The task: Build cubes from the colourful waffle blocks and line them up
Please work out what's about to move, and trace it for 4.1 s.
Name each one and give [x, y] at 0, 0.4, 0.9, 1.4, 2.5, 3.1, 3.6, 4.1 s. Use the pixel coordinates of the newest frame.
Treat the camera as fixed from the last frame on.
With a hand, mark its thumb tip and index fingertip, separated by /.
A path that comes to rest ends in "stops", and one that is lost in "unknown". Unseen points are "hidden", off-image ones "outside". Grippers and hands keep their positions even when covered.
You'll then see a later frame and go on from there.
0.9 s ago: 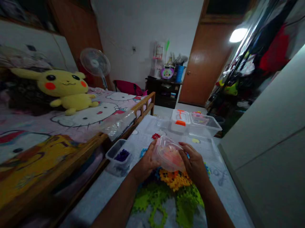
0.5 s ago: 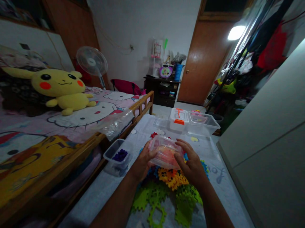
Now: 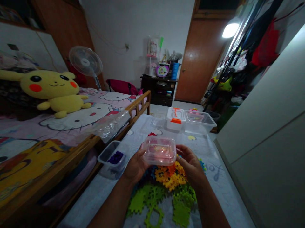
small clear box with pink-latched lid: [159, 151] [159, 152] [159, 153] [161, 155] [163, 157] [167, 157] [162, 153] [163, 152]
left hand: [147, 147]/[151, 139] [144, 144]/[152, 139] [148, 146]/[153, 141] [151, 152]/[154, 141] [149, 149]/[152, 141] [150, 150]/[154, 145] [152, 153]/[150, 142] [150, 151]/[148, 142]
right hand: [176, 156]/[175, 148] [175, 158]/[174, 146] [172, 163]/[172, 153] [176, 156]/[175, 148] [175, 159]/[175, 147] stops

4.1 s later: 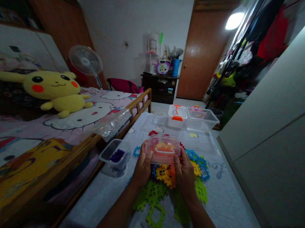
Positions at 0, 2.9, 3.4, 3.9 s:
small clear box with pink-latched lid: [163, 150] hidden [146, 113] [146, 113]
right hand: [176, 156]/[178, 146] [164, 138]/[162, 136] [163, 138]/[163, 133] [163, 138]/[164, 132]

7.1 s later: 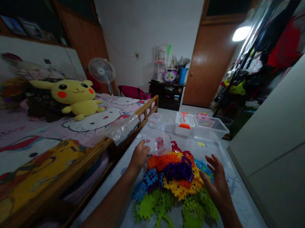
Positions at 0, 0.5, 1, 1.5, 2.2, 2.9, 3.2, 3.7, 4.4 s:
small open clear plastic tub: [158, 144] [149, 135] [149, 133] [147, 129] stops
pile of colourful waffle blocks: [175, 184] [175, 184] [175, 184] [175, 184] [161, 163] [164, 174] [173, 183] [183, 187] [175, 180]
left hand: [150, 149]/[151, 141] [145, 138]/[142, 135] [151, 146]/[141, 133] [150, 137]/[140, 127] [153, 132]/[141, 125] [164, 151]/[166, 145] [167, 197]/[170, 158] [178, 180]/[181, 166] [155, 199]/[156, 168]
right hand: [201, 171]/[211, 156] [205, 170]/[209, 161] [185, 163]/[185, 154] [159, 148]/[160, 139] [158, 152]/[157, 145] [169, 151]/[166, 151] [189, 184]/[189, 155] [191, 177]/[186, 162] [182, 151]/[180, 144]

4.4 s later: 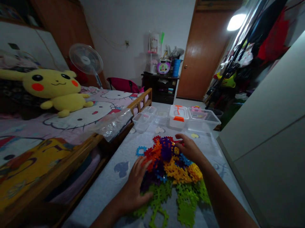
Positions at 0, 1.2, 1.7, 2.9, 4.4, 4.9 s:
left hand: [150, 192]/[151, 162] [157, 170]/[161, 153] [150, 162]/[144, 149] [154, 144]/[153, 140] [153, 148]/[154, 143] [166, 149]/[164, 138]
right hand: [177, 143]/[174, 137] [179, 160]/[172, 160] [185, 162]/[190, 146] [185, 157]/[184, 155] [163, 173]/[162, 157] [197, 172]/[196, 158]

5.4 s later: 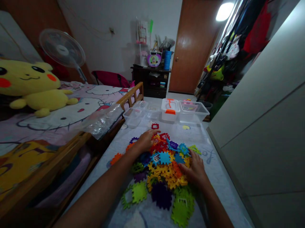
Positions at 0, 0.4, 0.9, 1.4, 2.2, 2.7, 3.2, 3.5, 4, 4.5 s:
pile of colourful waffle blocks: [162, 171] [161, 171] [159, 169] [160, 168] [160, 164] [158, 163] [157, 163] [158, 166] [164, 169] [161, 172]
left hand: [154, 140]/[161, 132] [153, 167]/[163, 145] [152, 201]/[149, 165] [151, 187]/[147, 156] [153, 154]/[152, 145] [130, 149]/[128, 144] [140, 142]/[139, 136] [143, 140]/[146, 136] [159, 135]/[155, 126] [157, 138]/[161, 138]
right hand: [182, 162]/[187, 149] [177, 151]/[175, 142] [167, 153]/[168, 139] [163, 162]/[168, 142] [159, 143]/[156, 134] [158, 127]/[157, 128] unknown

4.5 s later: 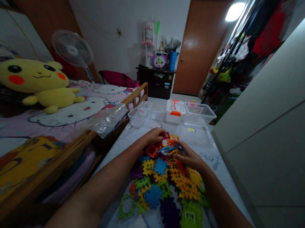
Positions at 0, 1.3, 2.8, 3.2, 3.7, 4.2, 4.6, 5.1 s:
pile of colourful waffle blocks: [165, 175] [162, 173] [163, 165] [161, 164] [159, 161] [163, 166] [164, 168] [164, 169]
left hand: [162, 140]/[166, 139] [148, 172]/[146, 155] outside outside/[190, 220] [172, 187]/[180, 185] [150, 157]/[154, 150] [151, 135]/[147, 130] [157, 146]/[158, 135]
right hand: [174, 156]/[173, 142] [181, 162]/[177, 154] [179, 161]/[175, 150] [168, 141]/[165, 137] [160, 140]/[159, 132] [175, 151]/[173, 144] [185, 138]/[183, 135] [177, 138]/[173, 139]

